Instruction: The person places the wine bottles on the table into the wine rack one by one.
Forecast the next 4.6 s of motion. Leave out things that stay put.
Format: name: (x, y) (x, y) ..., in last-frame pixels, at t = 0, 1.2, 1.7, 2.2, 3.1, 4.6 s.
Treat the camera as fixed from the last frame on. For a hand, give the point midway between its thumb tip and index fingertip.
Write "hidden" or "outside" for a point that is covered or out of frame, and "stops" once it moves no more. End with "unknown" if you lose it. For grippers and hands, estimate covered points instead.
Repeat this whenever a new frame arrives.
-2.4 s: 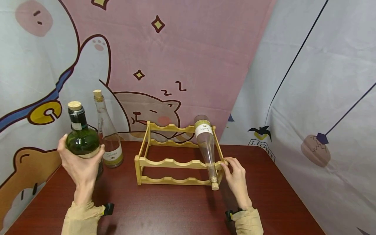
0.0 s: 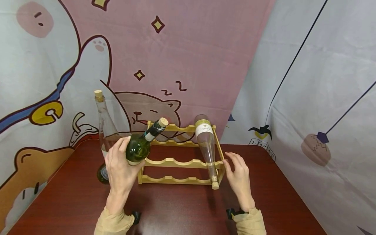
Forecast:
dark green wine bottle: (128, 155) (139, 157) (144, 159) (144, 160) (149, 161) (154, 162)
left hand: (137, 149) (151, 153) (158, 156) (160, 157) (167, 157) (172, 157)
right hand: (227, 158) (203, 156) (196, 152) (189, 148) (185, 153) (190, 162)

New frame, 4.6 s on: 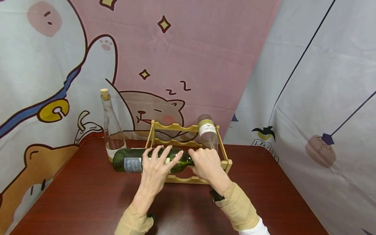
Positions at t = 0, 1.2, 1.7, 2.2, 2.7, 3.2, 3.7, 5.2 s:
dark green wine bottle: (159, 161) (164, 158) (168, 153) (175, 147) (180, 142) (184, 137) (187, 135) (188, 139)
left hand: (177, 156) (179, 159) (180, 158) (170, 153) (160, 153) (160, 155) stops
right hand: (195, 161) (200, 166) (203, 165) (209, 163) (209, 163) (207, 163) (202, 161) (195, 160)

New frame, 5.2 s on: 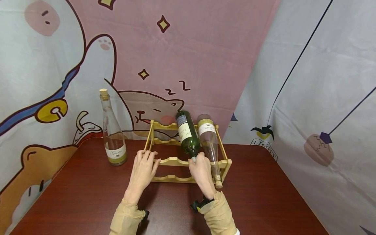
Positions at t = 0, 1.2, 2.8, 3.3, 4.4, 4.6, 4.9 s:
right hand: (195, 160) (191, 162) (188, 163) (190, 168) (189, 171) stops

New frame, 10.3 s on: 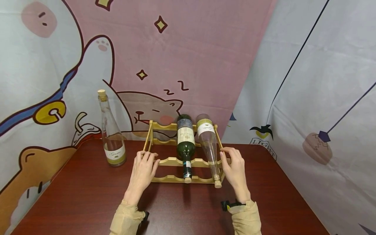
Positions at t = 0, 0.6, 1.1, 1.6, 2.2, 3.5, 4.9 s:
left hand: (159, 158) (159, 158) (159, 159) (159, 158) (158, 156) (110, 119) (112, 121)
right hand: (223, 152) (225, 158) stops

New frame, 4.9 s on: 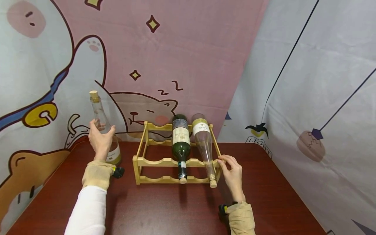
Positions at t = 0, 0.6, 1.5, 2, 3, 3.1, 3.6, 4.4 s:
clear corked wine bottle: (105, 134) (105, 136) (107, 140) (108, 140) (115, 140) (116, 140) (118, 145) (121, 152)
left hand: (106, 122) (106, 124) (108, 128) (111, 129) (119, 131) (120, 132) (125, 137) (130, 144)

